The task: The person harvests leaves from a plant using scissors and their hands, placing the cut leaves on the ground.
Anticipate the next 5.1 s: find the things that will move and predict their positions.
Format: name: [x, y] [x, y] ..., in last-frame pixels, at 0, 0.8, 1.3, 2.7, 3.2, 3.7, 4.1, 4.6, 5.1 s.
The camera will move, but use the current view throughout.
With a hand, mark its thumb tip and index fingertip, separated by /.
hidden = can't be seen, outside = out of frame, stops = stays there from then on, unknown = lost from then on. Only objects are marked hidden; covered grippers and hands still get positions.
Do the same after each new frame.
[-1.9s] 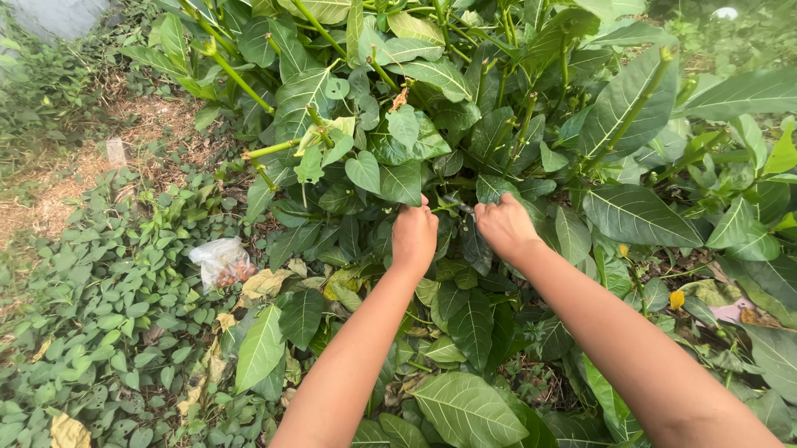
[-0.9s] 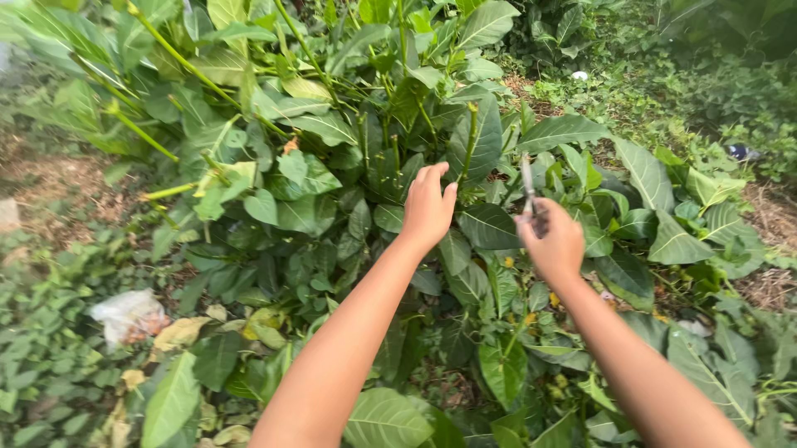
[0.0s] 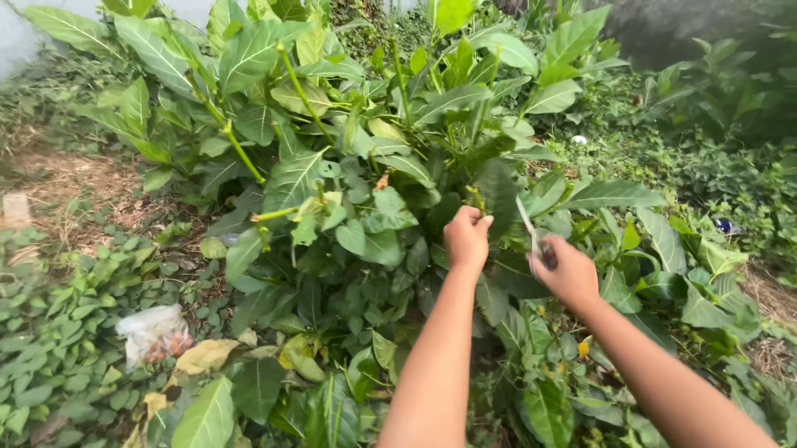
metal scissors: [534, 236] [527, 242] [530, 269] [529, 280] [527, 284] [528, 287] [528, 288] [533, 292] [526, 293]
broad dark green leaf: [496, 193] [488, 192] [516, 194] [501, 241] [505, 242] [508, 244] [517, 248] [512, 258] [522, 240]
left hand: [489, 215]/[478, 215] [474, 214]/[465, 215] [509, 217]/[496, 214] [494, 294]/[490, 285] [501, 298]/[497, 289] stops
right hand: [530, 257]/[542, 241] [537, 264]/[543, 245] [537, 288]/[556, 271] [536, 305]/[546, 287] [533, 305]/[551, 291] [532, 309]/[552, 296] [538, 315]/[553, 293] [536, 313]/[545, 293] [534, 316]/[546, 303]

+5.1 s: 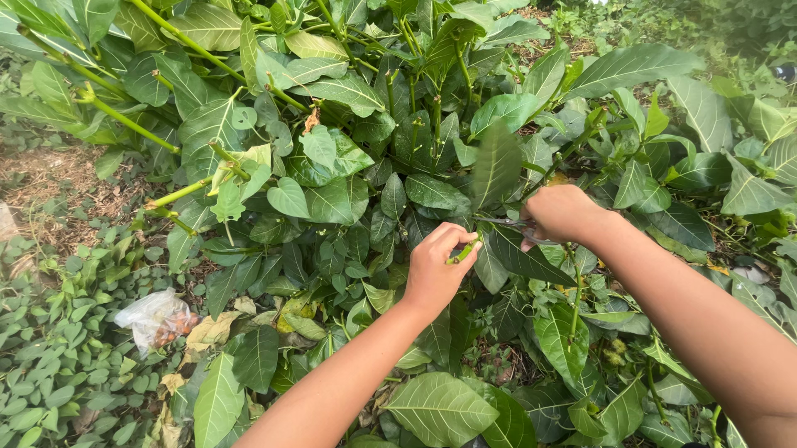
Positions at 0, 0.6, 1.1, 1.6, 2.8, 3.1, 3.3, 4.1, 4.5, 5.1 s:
metal scissors: [514, 224] [621, 158] [595, 167] [572, 187] [498, 236] [498, 236] [500, 236] [568, 212] [531, 229] [456, 219]
dark gray-green pointed leaf: [526, 258] [526, 258] [526, 258] [536, 206] [444, 273] [443, 273] [442, 276] [426, 337] stops
oval green leaf: [433, 193] [433, 193] [433, 193] [433, 193] [433, 193] [433, 193] [433, 193] [433, 193] [443, 213] [419, 236]
left hand: [478, 248]/[472, 238] [496, 174]/[469, 151] [516, 205]/[512, 193] [509, 207]/[514, 221] [440, 269]/[420, 264] [438, 268]/[421, 266] [437, 272]/[420, 269] [430, 189]/[437, 215] [428, 209]/[422, 219] [426, 245]/[415, 258]
right hand: [525, 249]/[539, 231] [594, 152]/[608, 135] [577, 161]/[599, 141] [544, 219]/[550, 207] [493, 246]/[502, 256] [492, 249]/[505, 256] [494, 251]/[506, 255] [570, 226]/[563, 235] [536, 253]/[513, 230] [449, 232]/[467, 225]

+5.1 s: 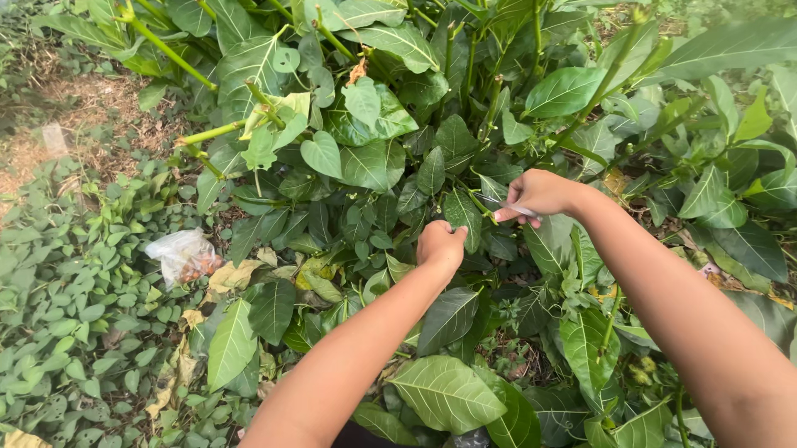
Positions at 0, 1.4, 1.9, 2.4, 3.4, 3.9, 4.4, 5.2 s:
metal scissors: [504, 205] [544, 198] [519, 220] [509, 222] [492, 211] [525, 212] [474, 208] [476, 206]
oval green leaf: [462, 218] [462, 292] stops
dark green oval leaf: [456, 142] [456, 142] [451, 192] [457, 235] [478, 245] [492, 290] stops
left hand: [465, 228]/[451, 240] [452, 234]/[445, 235] [461, 197]/[460, 201] [478, 242]/[470, 261] [487, 264]/[472, 270] [412, 204]/[413, 195] [436, 205]/[424, 178] [436, 200]/[416, 170]
right hand: [494, 219]/[515, 214] [531, 207]/[543, 210] [525, 241]/[533, 236] [506, 243]/[537, 233] [501, 240]/[517, 209] [524, 239]/[535, 220] [472, 234]/[494, 213] [474, 232]/[492, 205]

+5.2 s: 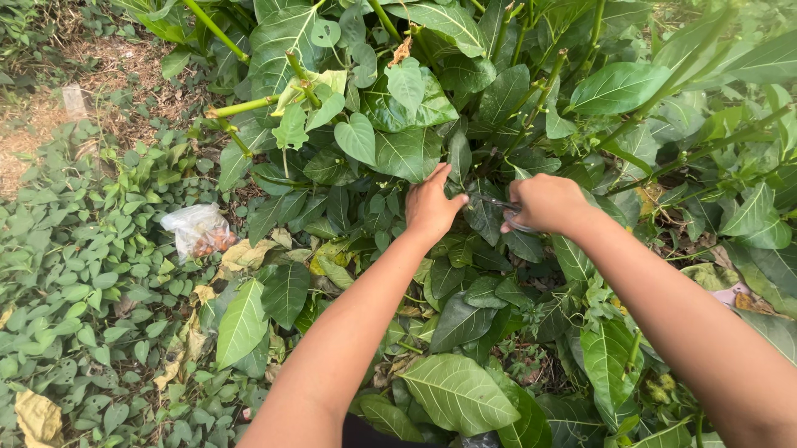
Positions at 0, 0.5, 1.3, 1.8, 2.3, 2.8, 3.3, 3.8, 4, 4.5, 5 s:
metal scissors: [507, 207] [540, 204] [493, 206] [480, 197] [488, 193] [534, 185] [498, 207] [474, 206] stops
small narrow dark leaf: [458, 156] [464, 237] hidden hidden hidden hidden hidden hidden hidden hidden hidden
small veined green leaf: hidden [446, 182] [438, 192] [438, 193] [443, 204] hidden hidden hidden hidden hidden hidden
pale green oval leaf: hidden hidden hidden hidden hidden hidden [431, 208] [407, 207] stops
left hand: [465, 197]/[446, 163] [452, 228]/[457, 234] [430, 211]/[426, 216] [432, 211]/[429, 218] [442, 219]/[428, 221] [428, 178]/[429, 175] [428, 231]/[429, 235] [400, 230]/[402, 239] stops
right hand: [502, 234]/[523, 208] [537, 229]/[554, 215] [489, 215]/[502, 222] [468, 203]/[488, 208] [480, 206]/[497, 204] [527, 209]/[540, 198] [492, 222]/[500, 223] [465, 222]/[476, 217] [464, 220]/[475, 217] [459, 223]/[475, 219] [461, 225]/[484, 217]

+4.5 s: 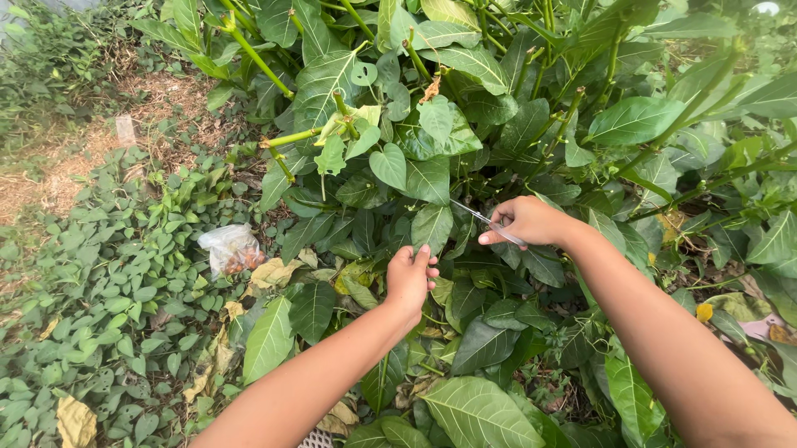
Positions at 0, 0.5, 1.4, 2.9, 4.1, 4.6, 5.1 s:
metal scissors: [489, 223] [492, 223] [515, 196] [470, 207] [467, 193] [464, 199] [474, 189]
broad matte green leaf: [427, 179] [427, 179] [424, 195] [391, 239] [368, 423] stops
large glossy green leaf: [441, 134] [441, 134] [441, 134] [441, 134] [432, 234] [429, 238] [448, 270]
left hand: [426, 248]/[427, 257] [426, 248]/[429, 257] [410, 210]/[411, 218] [367, 265]/[364, 268] [425, 254]/[417, 270] [425, 262]/[424, 273] [449, 291]/[437, 297]
right hand: [481, 242]/[497, 238] [483, 244]/[505, 237] [516, 219]/[508, 218] [439, 217]/[451, 209] [467, 209]/[476, 215] [462, 215]/[466, 217] [474, 212]/[479, 211]

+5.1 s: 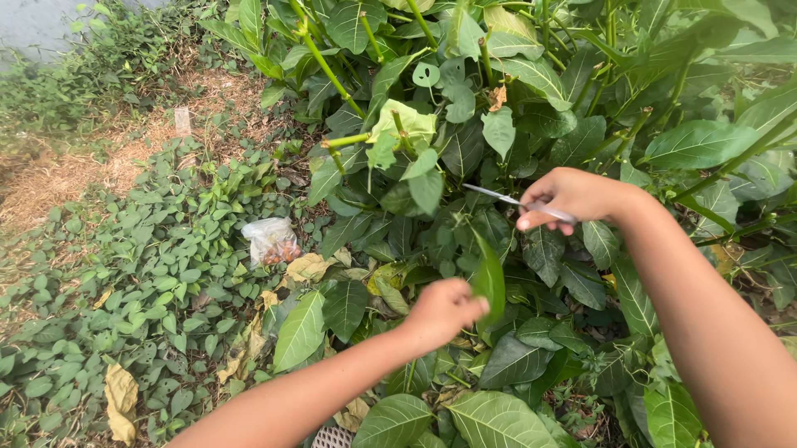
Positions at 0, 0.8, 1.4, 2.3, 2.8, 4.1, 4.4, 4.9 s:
metal scissors: [522, 204] [611, 215] [689, 210] [558, 195] [638, 168] [444, 290] [451, 285] [453, 278]
large glossy green leaf: [488, 281] [545, 404] stops
long pointed green leaf: hidden hidden hidden hidden [447, 236] [391, 223] [387, 227] [385, 230]
left hand: [489, 303]/[476, 307] [462, 178]/[430, 166] [530, 283]/[520, 260] [482, 310]/[487, 291] [458, 274]/[447, 286] [368, 241]/[334, 237] [367, 246]/[332, 241] [365, 250]/[334, 244]
right hand: [521, 227]/[525, 226] [604, 242]/[609, 237] [679, 241]/[672, 228] [528, 212]/[534, 203] [604, 161]/[611, 155] [438, 307]/[430, 304] [445, 297]/[435, 292] [442, 294]/[441, 293]

